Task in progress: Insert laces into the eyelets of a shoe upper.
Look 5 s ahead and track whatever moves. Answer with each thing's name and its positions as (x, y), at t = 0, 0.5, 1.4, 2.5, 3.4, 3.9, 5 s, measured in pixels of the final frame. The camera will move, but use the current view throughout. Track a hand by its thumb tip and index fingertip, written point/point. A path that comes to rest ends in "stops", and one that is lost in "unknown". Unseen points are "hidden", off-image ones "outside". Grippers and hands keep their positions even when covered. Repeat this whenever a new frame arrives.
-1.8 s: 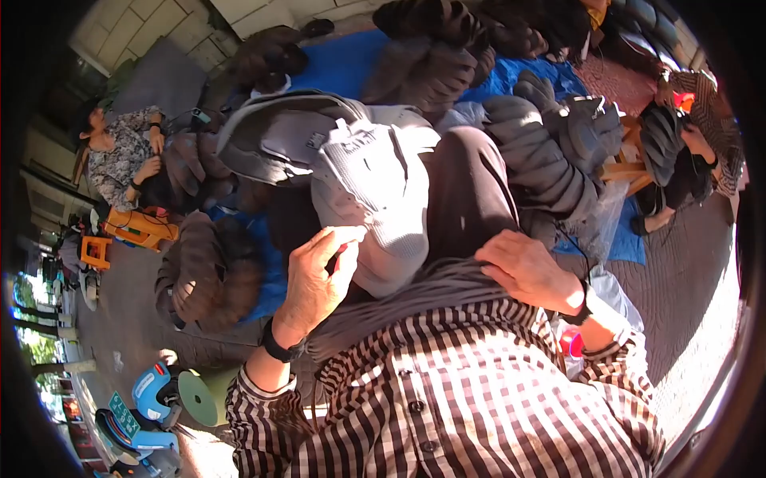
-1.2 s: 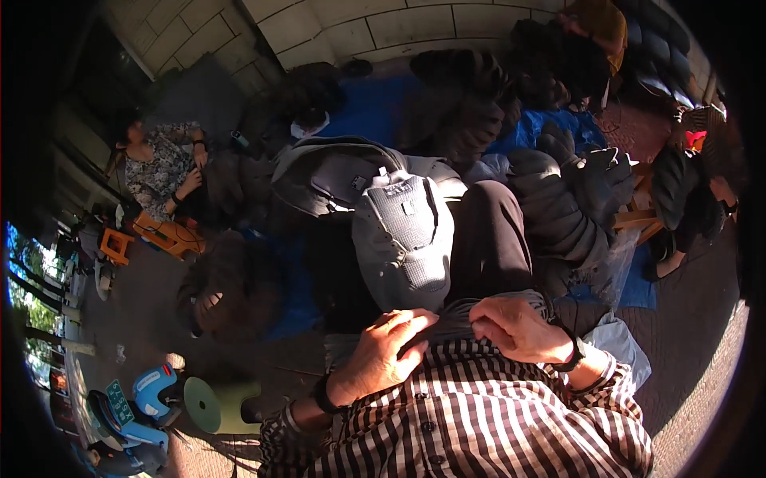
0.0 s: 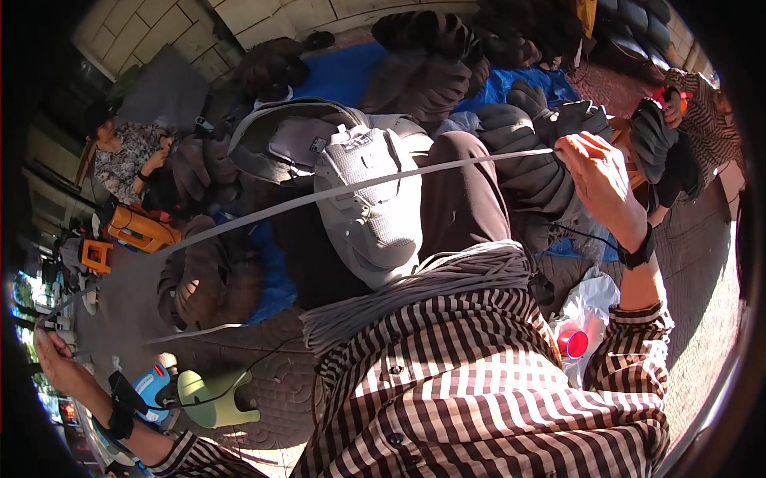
gray flat shoelace: (299, 201) (372, 281) (441, 263) (431, 263) (432, 267) (434, 264) (430, 257)
right hand: (565, 157)/(566, 149) (514, 154)/(511, 144) (399, 222)/(395, 222) (403, 204)/(404, 198) (403, 204)/(402, 199) (404, 203)/(406, 200) (402, 195)/(397, 181)

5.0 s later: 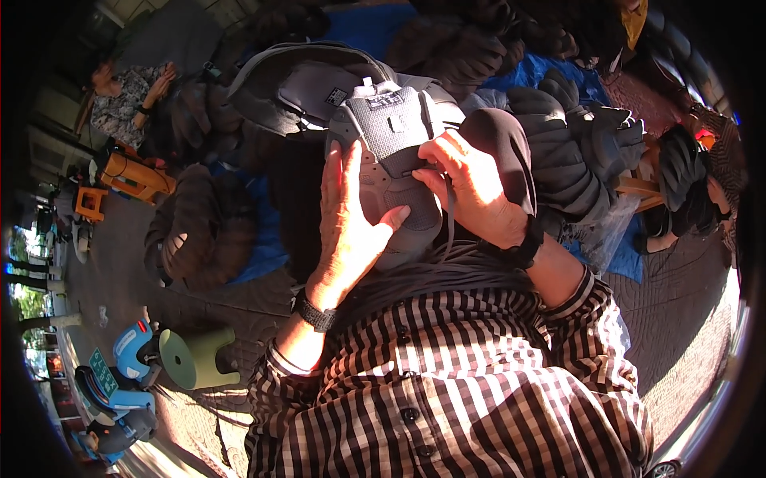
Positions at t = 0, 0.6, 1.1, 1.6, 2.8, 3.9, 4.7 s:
gray flat shoelace: (449, 245) (445, 245) (440, 233) (440, 173) (408, 172) (412, 169) (415, 168)
right hand: (427, 168)/(425, 153) (424, 181)/(423, 166) (419, 185)/(415, 166) (611, 209)/(584, 223) (470, 175)/(467, 160) (648, 180)/(646, 166) (673, 213)/(675, 201)

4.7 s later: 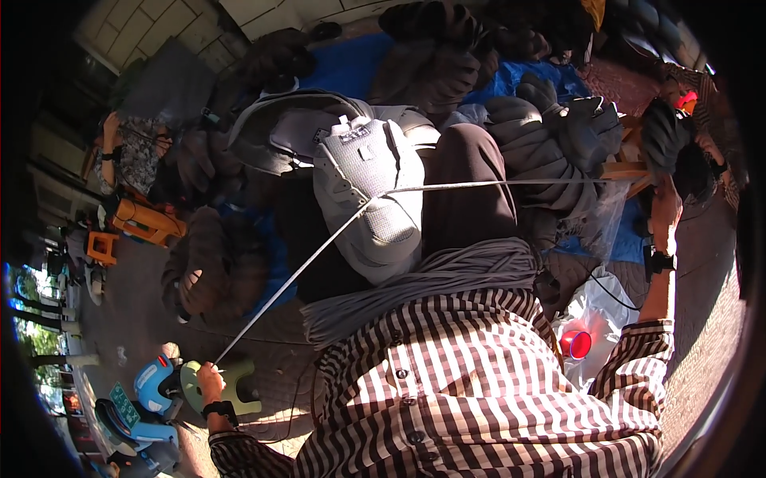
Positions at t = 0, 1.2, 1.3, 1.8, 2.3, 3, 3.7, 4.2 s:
gray flat shoelace: (395, 190) (383, 201) (378, 200) (377, 198) (379, 198) (383, 192) (389, 201) (381, 201)
left hand: (212, 367)/(216, 369) (233, 329)/(229, 320) (237, 303)/(237, 298) (340, 212)/(342, 206) (350, 211)/(348, 197) (338, 215)/(348, 192) (350, 223)/(349, 205) (353, 210)/(346, 209)
right hand: (660, 184)/(660, 171) (417, 189)/(413, 183) (411, 193)/(408, 186) (414, 194)/(406, 188) (410, 188)/(412, 178) (425, 171)/(414, 161) (415, 183)/(411, 177) (413, 181)/(414, 176)

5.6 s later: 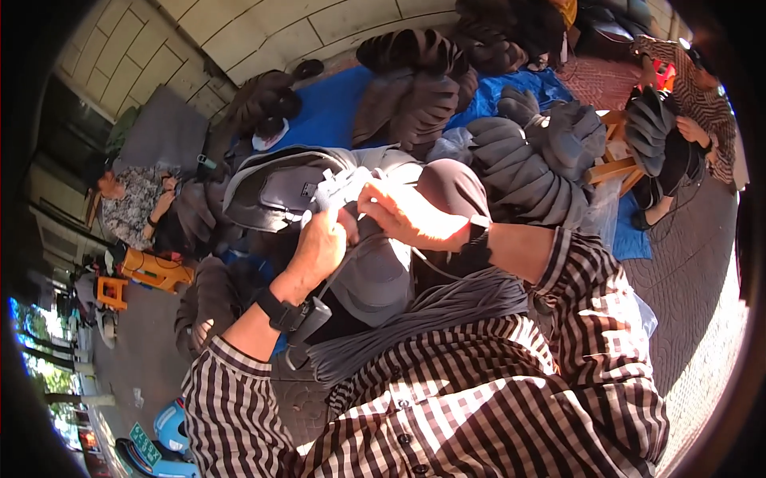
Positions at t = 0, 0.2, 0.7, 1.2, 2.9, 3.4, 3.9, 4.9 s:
gray flat shoelace: (373, 237) (381, 199) (374, 209) (373, 209) (331, 289) (358, 238) (355, 237) (345, 241)
gray mesh shoe upper: (369, 241) (363, 244) (367, 241) (369, 243) (355, 247) (345, 251) stops
left hand: (352, 228)/(353, 236) (354, 207)/(363, 211) (361, 197)/(375, 197) (358, 216)/(373, 214) (145, 26)/outside outside (74, 110)/(106, 63) (131, 131)/(137, 93)
right hand: (371, 214)/(367, 210) (373, 246)/(375, 243) (379, 194)/(380, 192) (379, 213)/(374, 206) (375, 210)/(362, 188) outside/(296, 56) (402, 247)/(389, 234) (308, 134)/(317, 151)

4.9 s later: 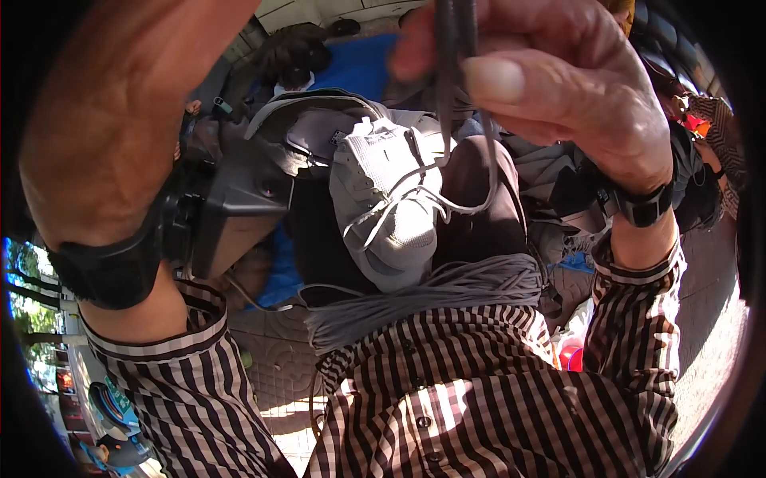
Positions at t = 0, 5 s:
gray flat shoelace: (413, 189) (389, 191)
left hand: (151, 24)/outside (357, 155)/(364, 144)

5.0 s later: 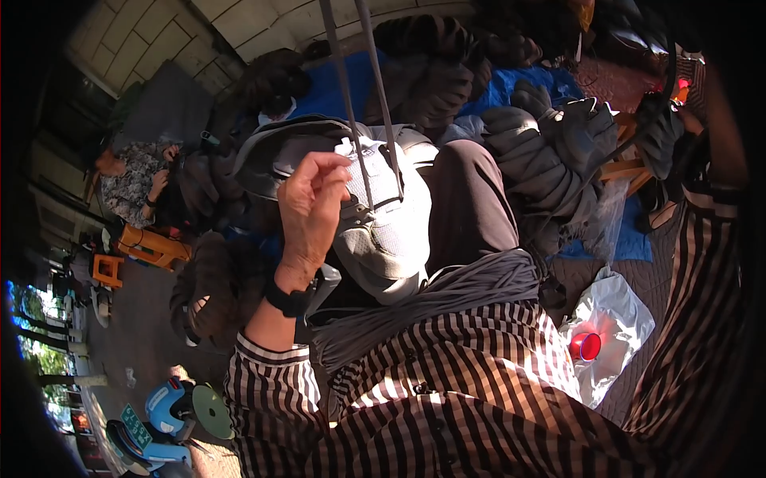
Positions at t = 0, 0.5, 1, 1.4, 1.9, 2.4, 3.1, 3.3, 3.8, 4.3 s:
gray flat shoelace: (383, 203) (385, 141) (362, 206) (370, 210) (375, 205) (385, 206) (391, 199) stops
left hand: (347, 171)/(353, 160) (398, 173)/(395, 145) (189, 243)/(197, 232) (212, 284)/(208, 276) (340, 231)/(335, 208) (354, 216)/(360, 202) (357, 208)/(359, 200) (356, 204)/(355, 195) (349, 219)/(351, 212) (323, 236)/(323, 230)
right hand: outside outside outside/(570, 5) (506, 105)/(503, 106) (443, 184)/(430, 168) (438, 158)/(453, 167) (425, 192)/(416, 178) (438, 190)/(428, 178) (459, 175)/(464, 164) (493, 159)/(490, 153)

